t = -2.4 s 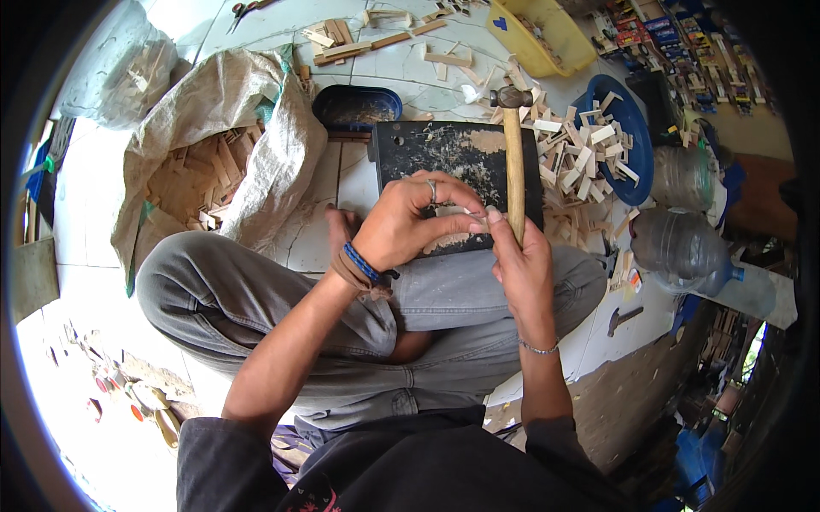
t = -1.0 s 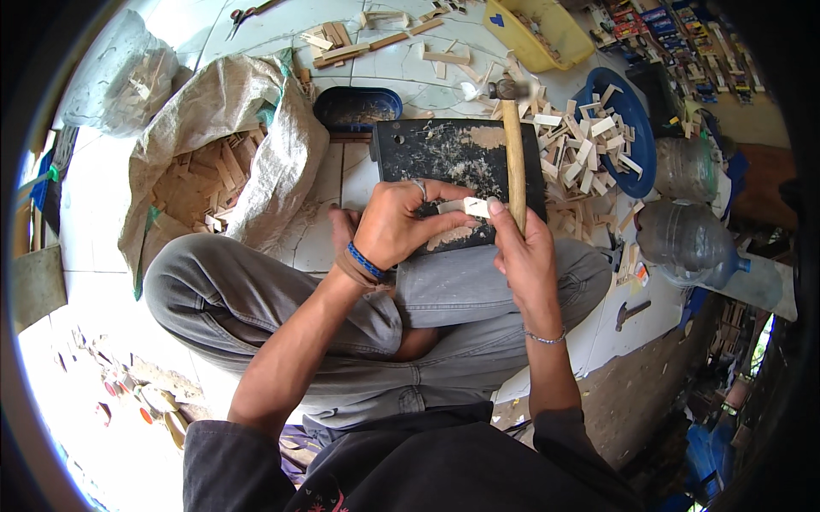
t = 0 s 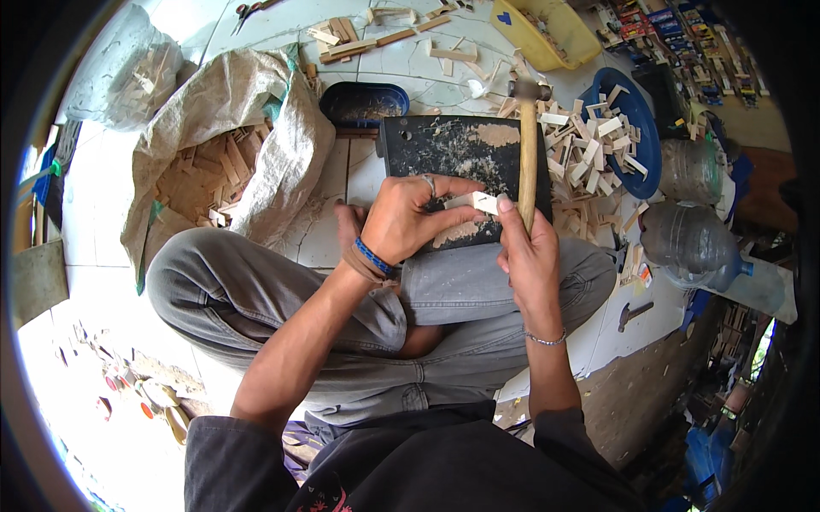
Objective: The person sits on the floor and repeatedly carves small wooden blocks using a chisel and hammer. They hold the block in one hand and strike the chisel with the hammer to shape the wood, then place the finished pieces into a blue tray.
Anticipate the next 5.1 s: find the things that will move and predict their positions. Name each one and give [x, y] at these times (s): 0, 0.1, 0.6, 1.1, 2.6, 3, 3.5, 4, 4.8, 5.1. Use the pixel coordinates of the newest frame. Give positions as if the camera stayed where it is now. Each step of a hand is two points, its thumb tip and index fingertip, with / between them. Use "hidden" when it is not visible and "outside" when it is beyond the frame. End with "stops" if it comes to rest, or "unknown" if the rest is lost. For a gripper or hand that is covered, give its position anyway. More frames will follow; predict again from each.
wooden-handled hammer: [528, 164] [528, 163] [527, 162] [527, 162] [480, 147] [481, 145] [524, 151] [528, 243] [549, 242] [541, 238]
nailed wooden strip assembly: [478, 202] [478, 203] [477, 202] [478, 204] [475, 194] [477, 190] [488, 188] [493, 185] [496, 186] [491, 193]
right hand: [505, 197]/[496, 221] [505, 197]/[496, 221] [502, 198]/[497, 215] [504, 197]/[496, 218] [481, 186]/[496, 196] [481, 184]/[497, 196] [527, 198]/[538, 171] [542, 295]/[552, 253] [551, 292]/[563, 252] [548, 290]/[562, 249]

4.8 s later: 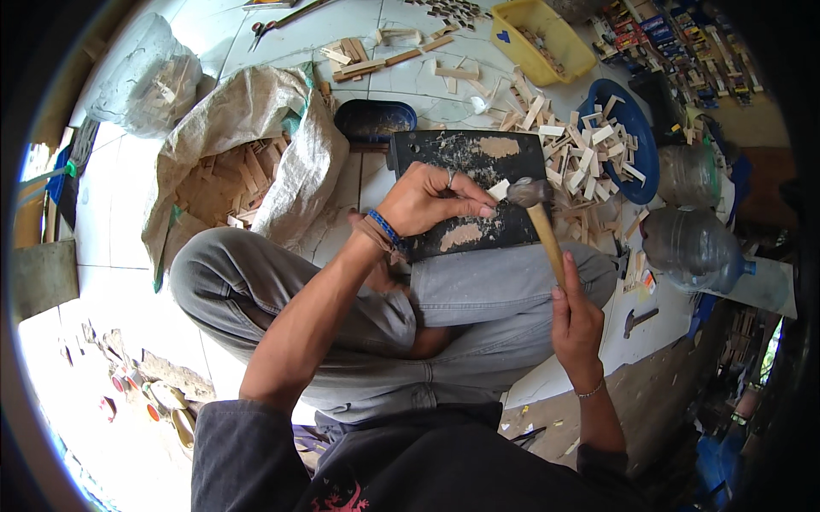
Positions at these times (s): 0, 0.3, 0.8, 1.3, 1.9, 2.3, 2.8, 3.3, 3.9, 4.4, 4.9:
wooden-handled hammer: [548, 243] [540, 240] [550, 239] [523, 242] [521, 247] [556, 239] [519, 185] [528, 195] stops
nailed wooden strip assembly: [497, 192] [492, 199] [492, 197] [490, 196] [493, 195] [493, 196] [462, 194] [547, 153] [589, 148] [593, 141] [592, 142]
left hand: [483, 213]/[489, 205] [480, 218]/[490, 202] [483, 216]/[497, 179] [481, 215]/[488, 185] [483, 215]/[475, 182] [483, 215]/[476, 184] [450, 176]/[449, 149] [434, 215]/[443, 173] [228, 208]/[228, 201] [228, 196]/[226, 189] [213, 179]/[212, 170]
right hand: [552, 292]/[561, 252] [549, 289]/[560, 249] [552, 290]/[564, 252] [548, 294]/[556, 257] [544, 297]/[557, 263] [556, 290]/[571, 254] [529, 222]/[537, 193] [554, 183]/[562, 172] [597, 165]/[604, 151] [607, 155]/[613, 142] [608, 159]/[614, 152]

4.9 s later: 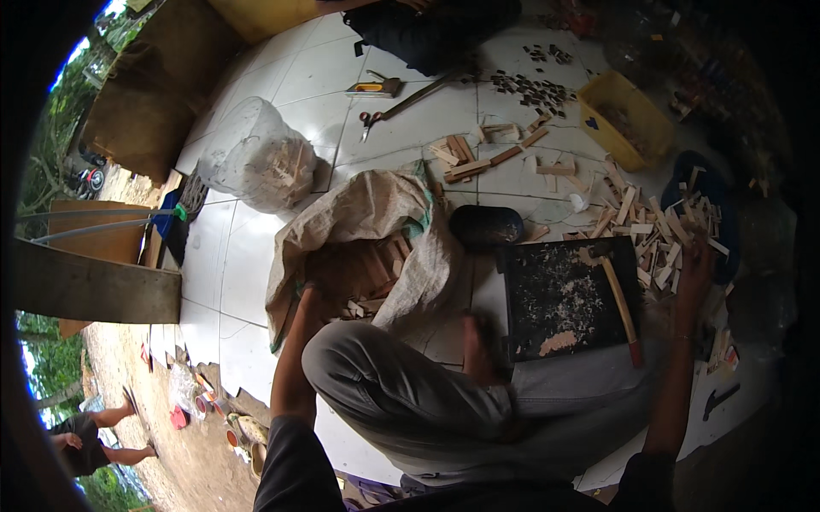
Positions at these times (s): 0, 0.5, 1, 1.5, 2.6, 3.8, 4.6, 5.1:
nailed wooden strip assembly: [678, 228] [679, 227] [684, 230] [694, 238] hidden hidden [677, 227] [675, 224]
left hand: [332, 260]/[331, 250] [350, 266]/[350, 252] [358, 330]/[342, 299] [358, 330]/[350, 313] [324, 330]/[318, 319] [285, 297]/[277, 285] [289, 302]/[285, 289] [300, 287]/[298, 271]
right hand: [692, 245]/[698, 235] [692, 246]/[696, 234] [697, 252]/[703, 239] [702, 259]/[705, 243] [695, 262]/[700, 252] unknown

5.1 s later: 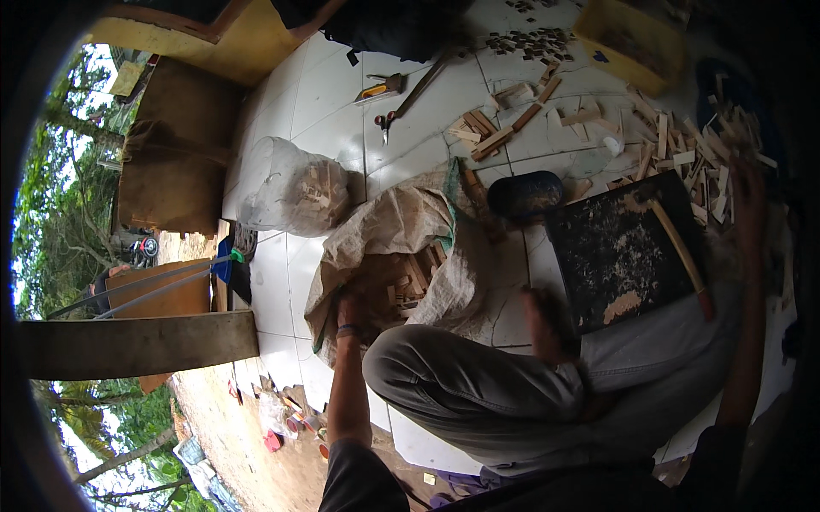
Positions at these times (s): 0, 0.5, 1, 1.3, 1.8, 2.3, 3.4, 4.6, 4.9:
wooden-handled hammer: [678, 246] [678, 246] [678, 246] [678, 246] [678, 246] [678, 246] [665, 228] [668, 275] [668, 275]
handful of small wooden slats: hidden hidden [381, 290] [412, 253] [591, 212] [635, 192] [653, 205] stops
left hand: [367, 297]/[361, 283] [369, 295]/[362, 278] [386, 289]/[383, 266] [414, 265]/[413, 243] [567, 228]/[585, 198] [613, 200]/[621, 173] [545, 179]/[545, 176] [417, 310]/[416, 299] [406, 294]/[404, 284]
right hand: [735, 170]/[736, 158] [735, 170]/[735, 160] [732, 169]/[731, 160] [728, 166]/[729, 160] [717, 171]/[717, 164] [645, 246]/[660, 215] [660, 240]/[653, 208] [663, 253]/[663, 239] [667, 249]/[667, 237]

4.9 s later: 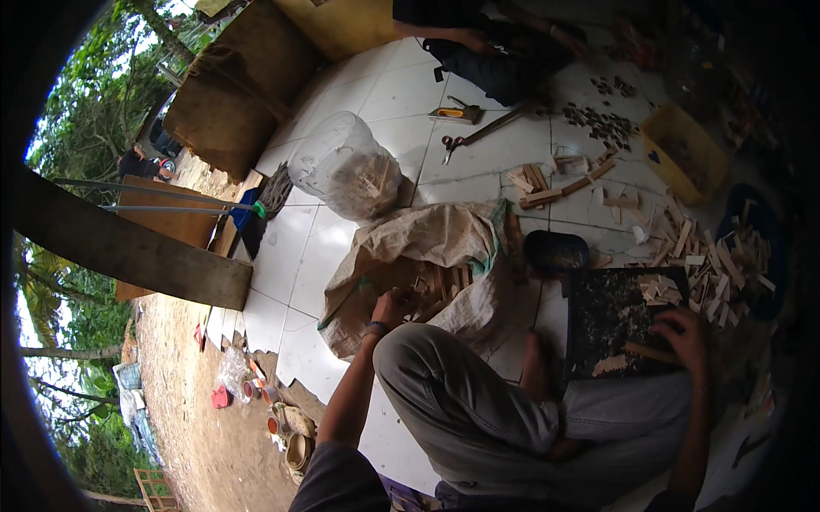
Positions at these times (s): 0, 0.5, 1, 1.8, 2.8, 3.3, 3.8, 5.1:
small wooden block pieces: hidden hidden [554, 224] [580, 309] stops
left hand: [416, 303]/[416, 293] [418, 269]/[417, 264] [563, 253]/[567, 219] [595, 314]/[597, 298] [599, 313]/[596, 296] [596, 313]/[594, 311] stops
right hand: [658, 331]/[661, 321] [669, 308]/[672, 300] [644, 298]/[637, 273] [605, 323]/[612, 299] [591, 344]/[608, 304] [589, 344]/[606, 299] stops

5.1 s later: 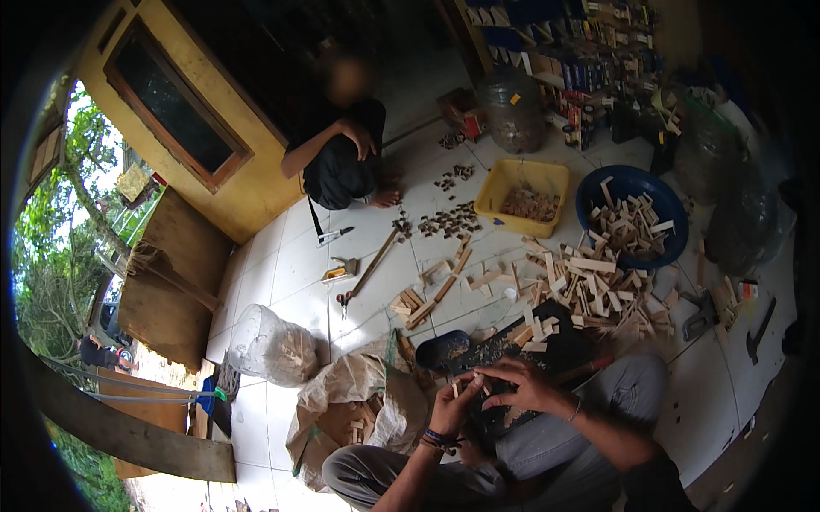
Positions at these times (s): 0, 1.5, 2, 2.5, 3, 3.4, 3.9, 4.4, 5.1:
small wooden block pieces: [471, 385] [515, 406] [515, 406] [515, 405] [516, 406] [516, 405] [515, 405] [504, 409] [503, 409]
left hand: [478, 379]/[482, 377] [509, 418]/[500, 404] [513, 418]/[505, 401] [513, 417]/[506, 400] [513, 416]/[508, 399] [515, 415]/[510, 399] [490, 414]/[496, 386] [481, 345]/[482, 336] [491, 335]/[493, 325]
right hand: [486, 404]/[476, 369] [525, 405]/[522, 399] [523, 404]/[521, 398] [523, 402]/[521, 397] [525, 402]/[523, 397] [525, 401]/[523, 398] [520, 402]/[518, 398] [510, 405]/[509, 401] [504, 406]/[502, 402]

